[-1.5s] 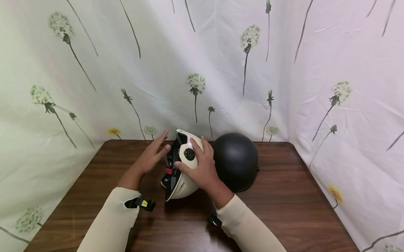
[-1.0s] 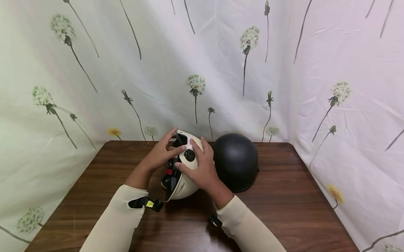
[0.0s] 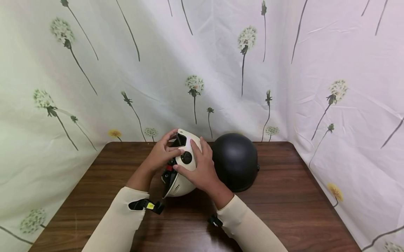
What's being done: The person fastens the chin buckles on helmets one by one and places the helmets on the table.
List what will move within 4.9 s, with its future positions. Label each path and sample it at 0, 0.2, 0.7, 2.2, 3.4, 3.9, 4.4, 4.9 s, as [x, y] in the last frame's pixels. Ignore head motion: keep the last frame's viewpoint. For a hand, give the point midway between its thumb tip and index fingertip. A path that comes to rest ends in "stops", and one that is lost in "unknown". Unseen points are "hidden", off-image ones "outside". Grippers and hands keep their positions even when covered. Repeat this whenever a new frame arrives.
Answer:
cream helmet: [184, 164] [185, 164] [186, 164] [179, 164] stops
left hand: [172, 139] [172, 140] [169, 140] [147, 150] [146, 156] [146, 153] [149, 154] [164, 155]
right hand: [175, 152] [176, 152] [175, 153] [184, 157] [180, 163] stops

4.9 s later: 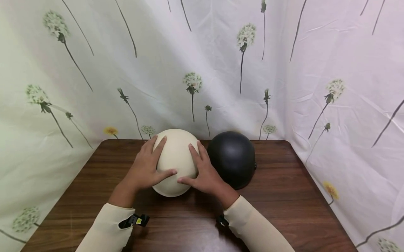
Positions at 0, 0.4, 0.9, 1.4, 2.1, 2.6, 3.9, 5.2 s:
right hand: [177, 162] [177, 162] [175, 163] [175, 164] [177, 165] [178, 164] [185, 166] [225, 170]

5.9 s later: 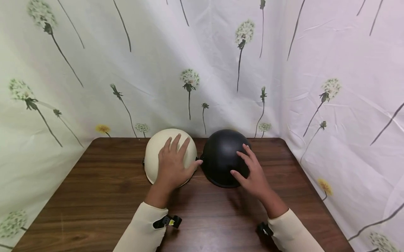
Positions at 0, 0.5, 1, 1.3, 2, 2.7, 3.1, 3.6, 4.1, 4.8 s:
black helmet: [227, 158] [227, 158] [229, 158] [228, 158] [228, 158] [228, 158] [231, 154] [237, 153] stops
left hand: [187, 150] [208, 153] [215, 159] [217, 162] [216, 164] [217, 165] [218, 164] [221, 164] [221, 165] [219, 156]
right hand: [226, 162] [230, 157] [233, 158] [233, 159] [235, 161] [234, 161] [235, 156] [236, 154] [236, 157] [234, 163]

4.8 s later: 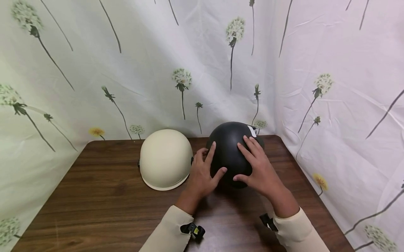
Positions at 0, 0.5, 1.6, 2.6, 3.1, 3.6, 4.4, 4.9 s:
black helmet: [233, 153] [230, 154] [230, 158] [228, 161] stops
left hand: [213, 155] [209, 154] [206, 153] [206, 155] [208, 152] [208, 152] [207, 156] [203, 159]
right hand: [228, 162] [222, 166] [217, 182] [229, 164] [248, 148] [254, 147] [253, 152] [251, 152]

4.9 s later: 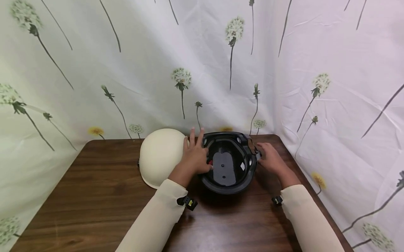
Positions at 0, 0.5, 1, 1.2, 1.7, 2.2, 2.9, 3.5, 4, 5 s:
left hand: [203, 158] [199, 158] [200, 152] [200, 151] [201, 145] [202, 144] [200, 147] [198, 149] stops
right hand: [251, 151] [251, 154] [265, 149] [269, 147] [267, 145] [273, 145] [261, 151] [249, 157] [236, 151] [221, 143]

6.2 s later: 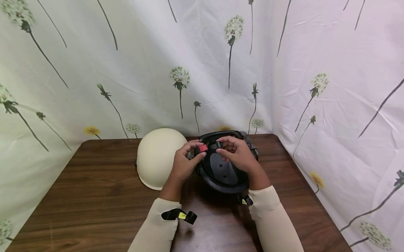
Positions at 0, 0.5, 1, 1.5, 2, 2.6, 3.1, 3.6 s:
right hand: [209, 147] [207, 148] [206, 149] [205, 150] [204, 152] [205, 152] [211, 150] [227, 139]

